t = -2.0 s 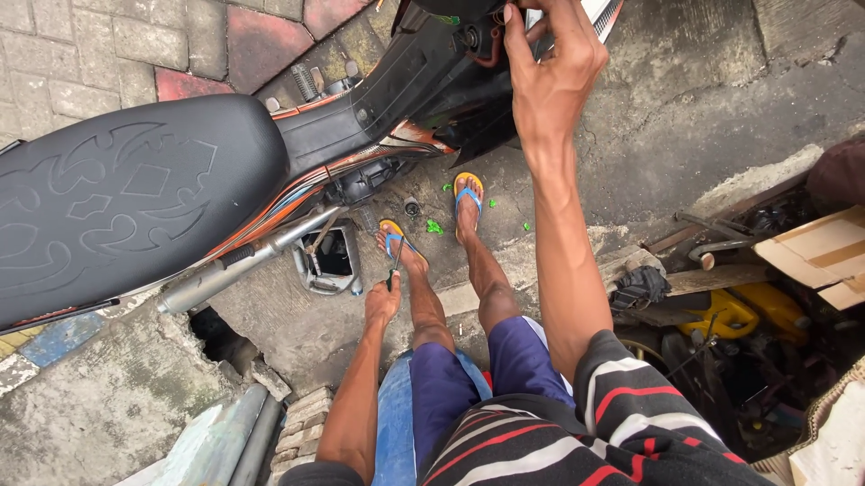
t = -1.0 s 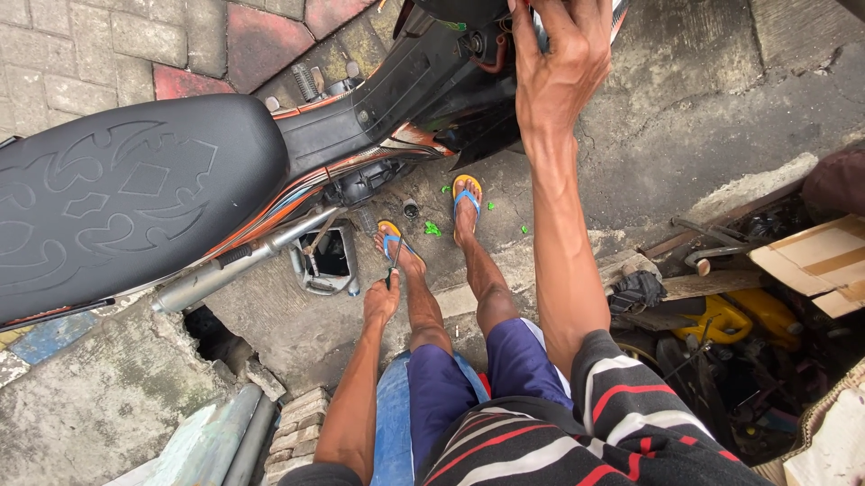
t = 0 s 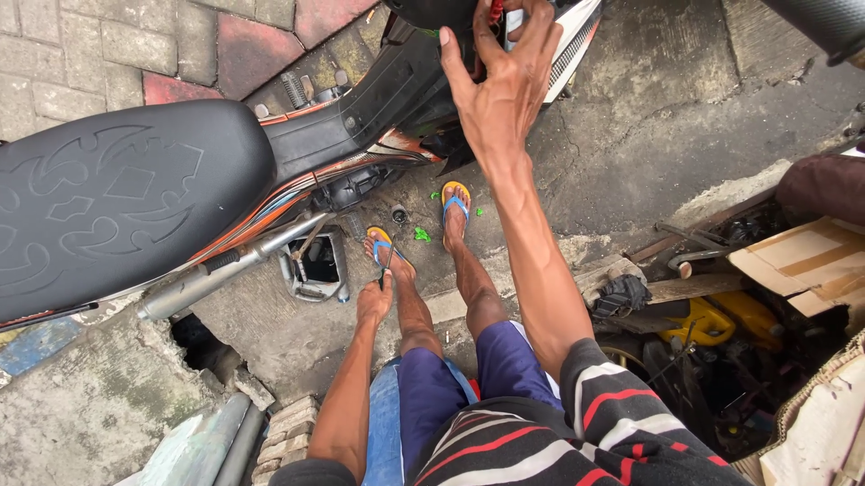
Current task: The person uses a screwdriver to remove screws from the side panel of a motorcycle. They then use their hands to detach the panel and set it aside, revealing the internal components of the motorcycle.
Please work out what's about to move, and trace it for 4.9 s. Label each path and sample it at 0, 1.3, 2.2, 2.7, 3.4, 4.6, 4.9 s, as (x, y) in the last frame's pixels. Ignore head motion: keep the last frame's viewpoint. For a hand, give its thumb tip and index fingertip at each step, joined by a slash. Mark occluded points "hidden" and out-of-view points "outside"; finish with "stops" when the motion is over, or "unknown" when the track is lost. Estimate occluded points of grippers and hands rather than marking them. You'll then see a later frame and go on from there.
green-handled screwdriver: (385, 267) (498, 153) (538, 96) (546, 76) (552, 61) (553, 57) (559, 56)
left hand: (387, 271)/(382, 293) (521, 199)/(519, 190) (556, 123)/(562, 127) (564, 110)/(565, 104) (566, 93)/(575, 89) (603, 77)/(586, 87) (590, 77)/(599, 77)
right hand: (446, 29)/(474, 8) (532, 237)/(553, 163) (551, 147)/(557, 102) (562, 126)/(566, 77) (574, 117)/(572, 71) (591, 121)/(621, 77) (605, 86)/(596, 121)

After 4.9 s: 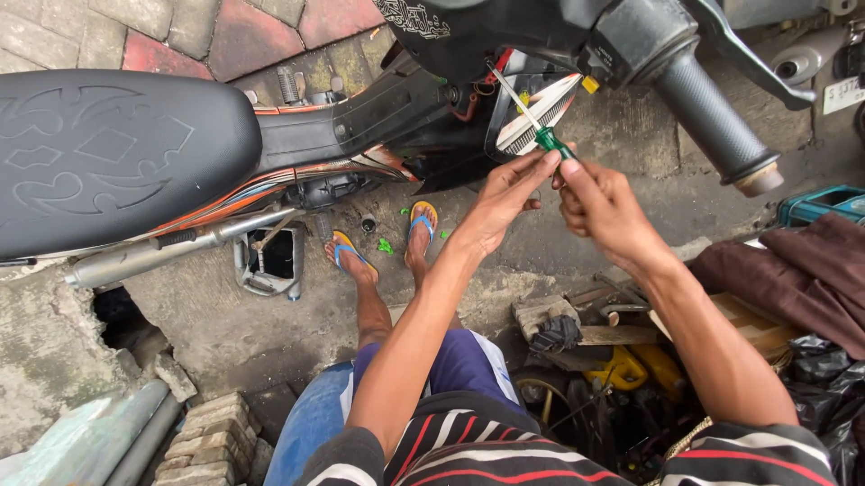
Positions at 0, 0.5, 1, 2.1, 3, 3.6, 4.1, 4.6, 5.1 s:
left hand: (560, 153)/(566, 152) (577, 142)/(571, 148) (565, 153)/(566, 151) (578, 142)/(585, 140) (549, 132)/(564, 138) (538, 138)/(553, 136) (438, 189)/(468, 189) (354, 218)/(380, 213) (358, 230)/(381, 230)
right hand: (569, 161)/(559, 187) (554, 204)/(595, 161) (588, 150)/(577, 194) (583, 147)/(577, 185) (550, 158)/(576, 181) (559, 128)/(557, 175) (543, 136)/(545, 162) (534, 139)/(562, 164) (541, 120)/(546, 164)

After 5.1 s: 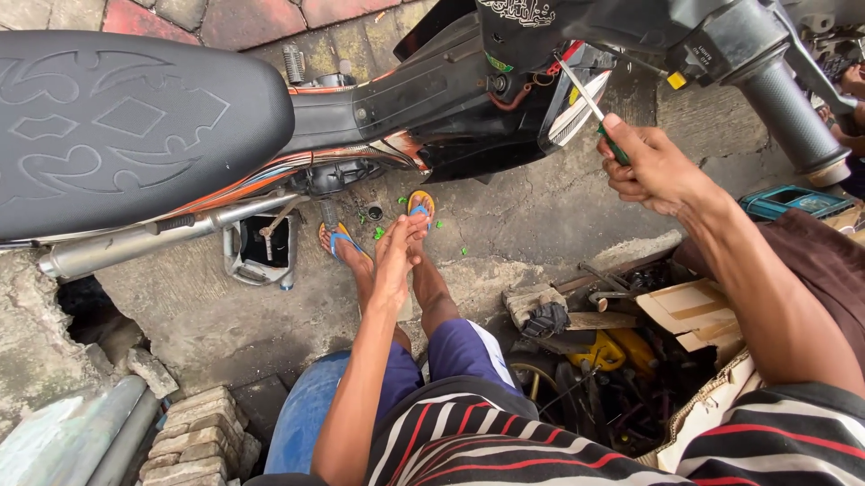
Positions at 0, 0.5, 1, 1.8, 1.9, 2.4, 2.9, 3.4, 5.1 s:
green-handled screwdriver: (600, 116) (598, 120) (602, 116) (596, 118) (600, 121) (589, 117) (593, 116) (598, 119) (567, 239)
left hand: (404, 217)/(424, 217) (415, 217)/(433, 217) (413, 222)/(431, 224) (433, 214)/(448, 215) (439, 214)/(453, 215) (457, 211)/(472, 214) (455, 206)/(472, 211) (454, 209)/(467, 214) (523, 80)/(458, 40)
right hand: (607, 115)/(608, 157) (605, 115)/(605, 159) (590, 132)/(621, 149) (608, 115)/(606, 161) (609, 116)/(606, 159) (597, 124)/(596, 159) (602, 126)/(603, 167) (612, 112)/(604, 159) (565, 250)/(566, 276)

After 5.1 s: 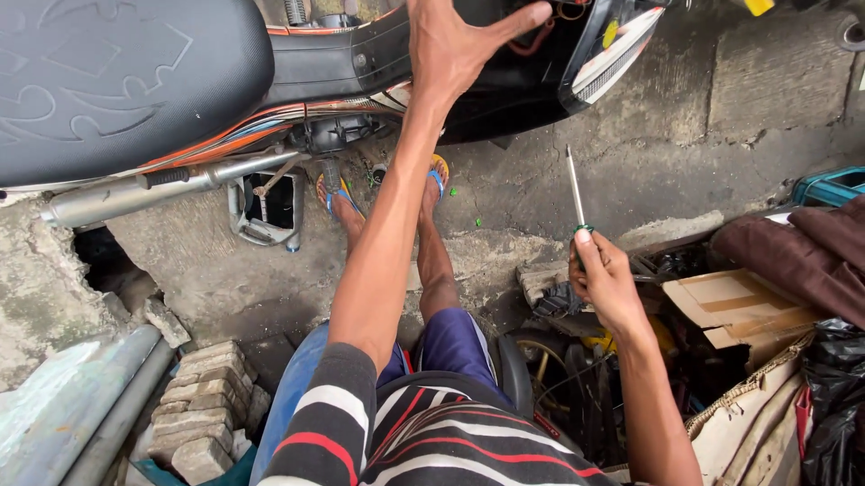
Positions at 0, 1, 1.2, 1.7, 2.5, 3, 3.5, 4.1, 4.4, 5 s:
green-handled screwdriver: (581, 220) (400, 229) (398, 236) (420, 244) (475, 235) (388, 220) (375, 230) (376, 243) stops
left hand: (539, 12)/outside (318, 222)/(321, 222) (307, 242)/(308, 244) (317, 234)/(318, 234) (357, 196)/(364, 195) (394, 230)/(396, 231) (384, 239)/(383, 239) (386, 253)/(377, 254) stops
right hand: (578, 233)/(576, 263) (402, 241)/(410, 261) (396, 249)/(410, 264) (416, 261)/(419, 276) (473, 250)/(487, 260) (388, 238)/(395, 234) (373, 256)/(386, 244) (369, 175)/(368, 170) (370, 178)/(371, 175) (355, 179)/(356, 176)

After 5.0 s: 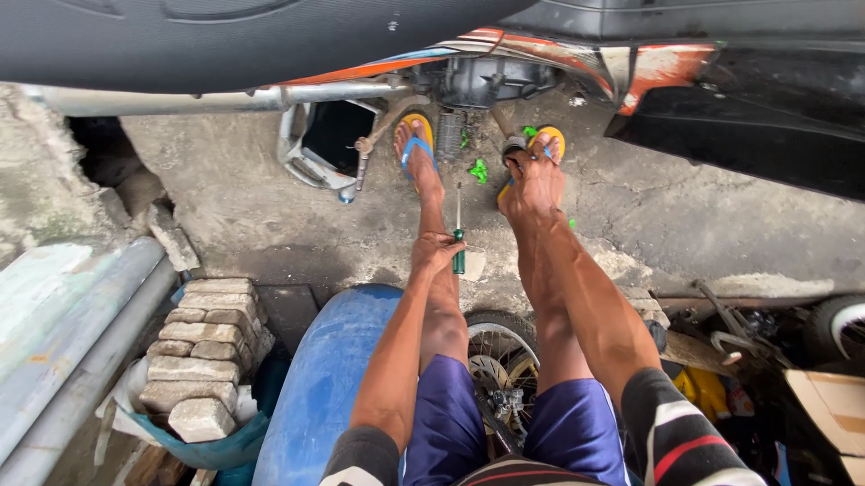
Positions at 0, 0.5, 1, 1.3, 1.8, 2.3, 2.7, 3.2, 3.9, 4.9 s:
right hand: (503, 163)/(503, 158) (508, 164)/(509, 162) (508, 161)/(513, 163) (513, 159)/(514, 156) (513, 156)/(519, 149) (520, 153)/(521, 146) (522, 154)/(524, 148) (516, 162)/(514, 155) stops

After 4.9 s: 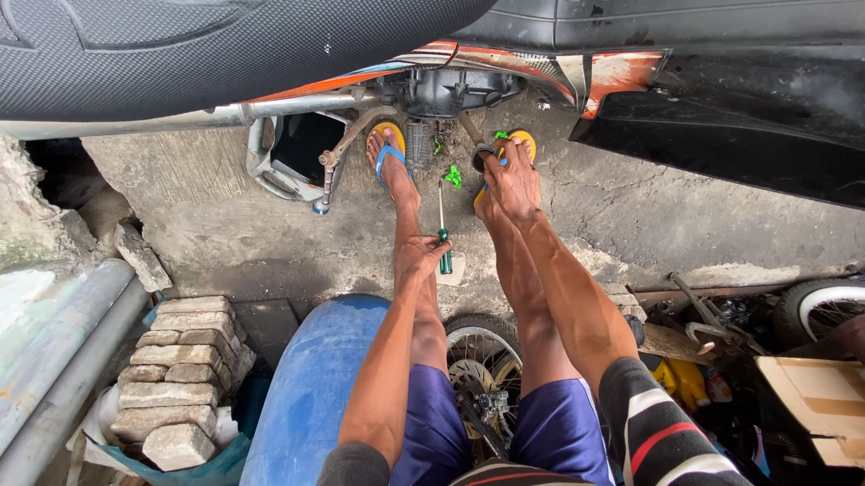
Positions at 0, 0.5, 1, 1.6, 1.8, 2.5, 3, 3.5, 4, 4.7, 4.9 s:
green-handled screwdriver: (442, 227) (439, 225) (441, 226) (439, 227) (441, 228) (440, 228) (438, 233) (432, 245) (536, 237) (703, 35) (661, 61)
left hand: (450, 242)/(443, 240) (452, 240)/(445, 238) (451, 241)/(442, 238) (459, 240)/(451, 238) (451, 244)/(443, 240) (452, 244)/(443, 242) (453, 245)/(443, 244) (442, 261)/(431, 258) (535, 270)/(533, 261) (658, 90)/(639, 95) (615, 117)/(597, 120)
right hand: (489, 166)/(485, 161) (485, 166)/(485, 162) (483, 160)/(488, 160) (480, 159)/(486, 160) (485, 159)/(489, 162) (484, 169)/(489, 168) (484, 170)/(485, 163) (493, 175)/(493, 168) (626, 172)/(635, 164) outside outside

